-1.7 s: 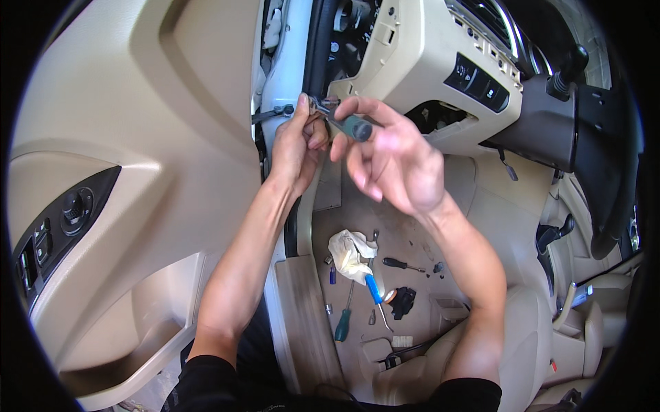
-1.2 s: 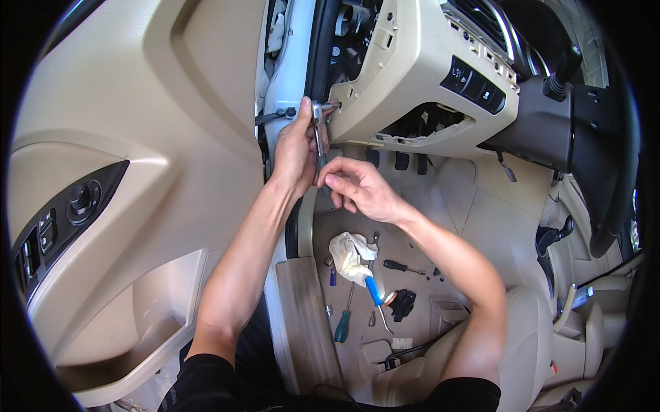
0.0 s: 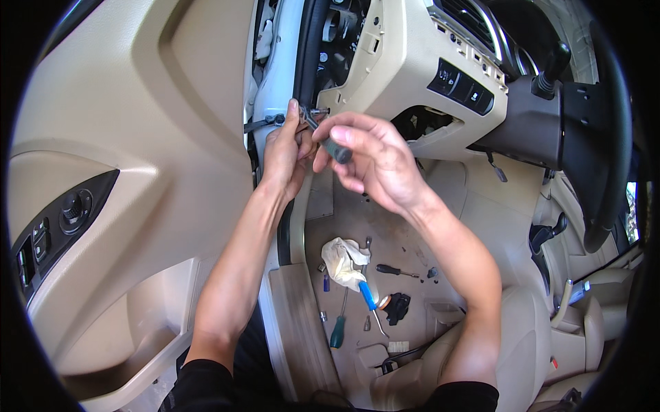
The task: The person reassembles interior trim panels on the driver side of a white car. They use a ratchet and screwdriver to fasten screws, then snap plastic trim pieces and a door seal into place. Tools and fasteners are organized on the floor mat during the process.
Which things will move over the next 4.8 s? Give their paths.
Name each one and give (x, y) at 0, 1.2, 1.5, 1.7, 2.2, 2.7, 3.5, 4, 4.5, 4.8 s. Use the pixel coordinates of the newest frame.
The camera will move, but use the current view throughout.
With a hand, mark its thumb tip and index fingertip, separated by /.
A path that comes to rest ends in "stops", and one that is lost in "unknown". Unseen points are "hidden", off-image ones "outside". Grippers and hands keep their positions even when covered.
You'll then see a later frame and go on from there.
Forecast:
green-handled ratchet wrench: (324, 136) (308, 154) (318, 160) (317, 169) (317, 168) (317, 179) (332, 169) (338, 321) (347, 321) (347, 321)
beige storage pocket fuse cover: (444, 318) (444, 318) (444, 318) (444, 318) (444, 318) (444, 318) (446, 323) (432, 241) (429, 157) (451, 173)
left hand: (288, 104)/(321, 118) (294, 97)/(323, 115) (285, 97)/(315, 112) (282, 97)/(317, 110) (289, 97)/(316, 111) (285, 100)/(312, 110) (319, 141)/(324, 154) (352, 318)/(346, 313) (397, 241)/(371, 181) (421, 208)/(403, 118)
right hand: (348, 146)/(332, 146) (311, 194)/(307, 181) (315, 198)/(309, 178) (310, 205)/(307, 183) (325, 202)/(315, 173) (311, 205)/(306, 198) (430, 315)/(433, 310) (444, 246)/(449, 244) (429, 187)/(438, 174) (445, 196)/(452, 176)

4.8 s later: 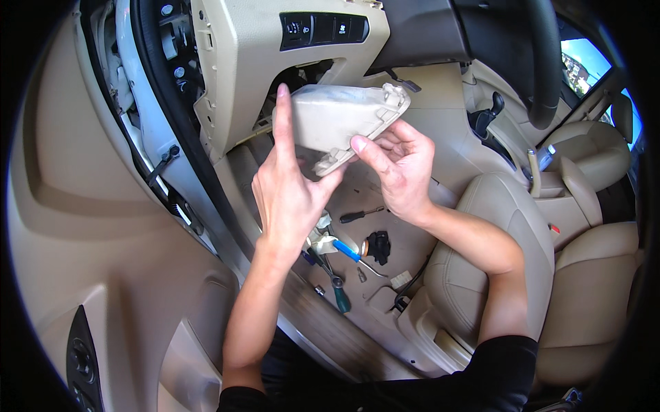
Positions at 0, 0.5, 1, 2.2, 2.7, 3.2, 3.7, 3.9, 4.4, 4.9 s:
beige storage pocket fuse cover: (345, 124) (341, 138) (331, 186) (286, 234) (293, 229) (297, 213) (251, 225) (261, 225) (248, 245) (258, 237)
left hand: (342, 160)/(277, 88) (323, 183)/(296, 132) (312, 211)/(257, 127) (323, 267)/(237, 211) (332, 258)/(244, 220) (341, 232)/(254, 206) (293, 223)/(214, 195) (304, 222)/(222, 200) (302, 230)/(220, 207) (300, 270)/(253, 205)
right hand: (358, 140)/(357, 115) (396, 121)/(407, 94) (352, 208)/(343, 137) (351, 233)/(330, 170) (352, 221)/(348, 176) (358, 200)/(351, 177) (336, 214)/(323, 173) (341, 210)/(326, 173) (334, 231)/(323, 176) (329, 274)/(288, 233)

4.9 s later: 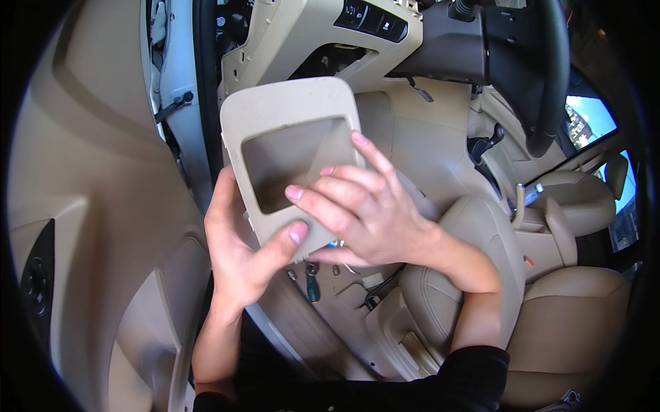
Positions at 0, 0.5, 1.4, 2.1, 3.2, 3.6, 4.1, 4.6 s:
beige storage pocket fuse cover: (294, 165) (322, 144) (331, 75) (321, 74) (318, 71) (331, 69) (327, 75) (334, 79)
left hand: (300, 231)/(262, 162) (316, 185)/(266, 110) (285, 99)/(269, 102) (286, 96)/(245, 33) (278, 98)/(236, 53) (280, 103)/(236, 66) (271, 151)/(232, 123) (271, 165)/(260, 158)
right hand: (318, 249)/(297, 190) (353, 155)/(346, 112) (347, 82)/(355, 82) (339, 87)/(349, 96) (337, 89)/(344, 79) (386, 35)/(318, 47) (388, 42)/(357, 37) (385, 76)/(365, 56)

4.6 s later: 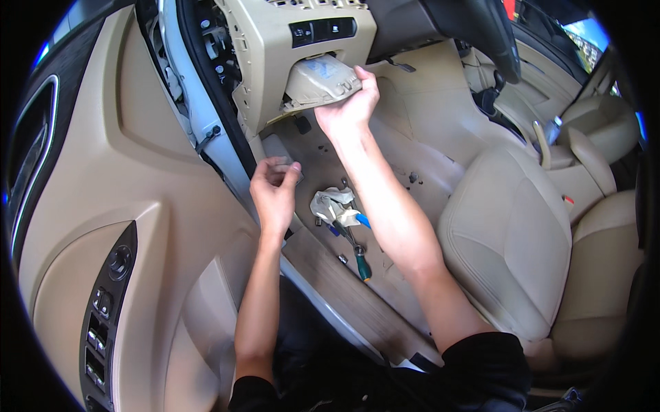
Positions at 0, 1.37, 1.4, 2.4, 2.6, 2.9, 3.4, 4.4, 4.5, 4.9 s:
beige storage pocket fuse cover: (322, 82) (313, 74) (312, 74) (309, 81) (304, 81) (309, 76) (304, 80) (304, 80) (304, 80) hidden
left hand: (295, 164)/(286, 162) (298, 118)/(292, 114) (297, 120)/(287, 119) (289, 108)/(237, 78) (288, 98)/(233, 81) (282, 88)/(239, 80) (290, 87)/(231, 67) (301, 250)/(288, 239) (300, 261)/(287, 254) (329, 311)/(316, 306)
right hand: (360, 66)/(338, 55) (347, 38)/(318, 44) (345, 36)/(315, 42) (321, 80)/(329, 90) (318, 76)/(328, 89) (340, 55)/(331, 72) (339, 97)/(328, 117) (310, 9)/outside (286, 13)/outside (293, 62)/(300, 13)

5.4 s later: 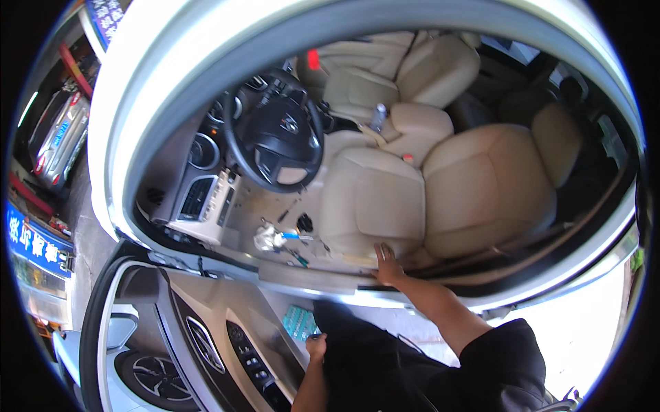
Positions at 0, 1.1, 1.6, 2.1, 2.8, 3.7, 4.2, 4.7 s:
slim dark trim strip: hidden hidden hidden hidden (390, 123) (388, 120) (404, 88) (524, 145)
left hand: (324, 335)/(321, 336) (321, 392)/(319, 385) (336, 353)/(333, 348) (343, 208)/(336, 195) (340, 162)/(335, 169) (329, 165)/(322, 171) (326, 167)/(317, 174) (331, 165)/(321, 171)
right hand: (372, 270)/(378, 249) (362, 314)/(361, 314) (352, 265)/(354, 265) (367, 216)/(371, 214) (362, 214)/(366, 215) (376, 118)/(381, 119) (416, 96)/(408, 91) (526, 146)/(524, 144)

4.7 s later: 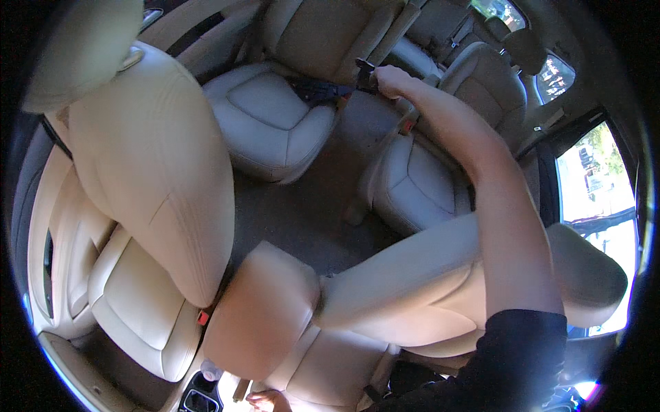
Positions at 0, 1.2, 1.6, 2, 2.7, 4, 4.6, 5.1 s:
dark triangular dashboard end cover: (322, 92) (326, 113) (334, 350) outside outside outside outside outside
slim dark trim strip: (366, 76) (316, 75) (321, 342) outside outside (318, 398) (320, 405) outside
left hand: (246, 386)/(246, 390) (251, 388)/(250, 389) (243, 383)/(245, 384) outside/(326, 404) outside outside outside outside
right hand: (383, 86)/(372, 81) (352, 96)/(346, 85) (361, 360)/(351, 352) outside (329, 390)/(322, 393) (323, 380)/(313, 375) (327, 381)/(316, 382) outside

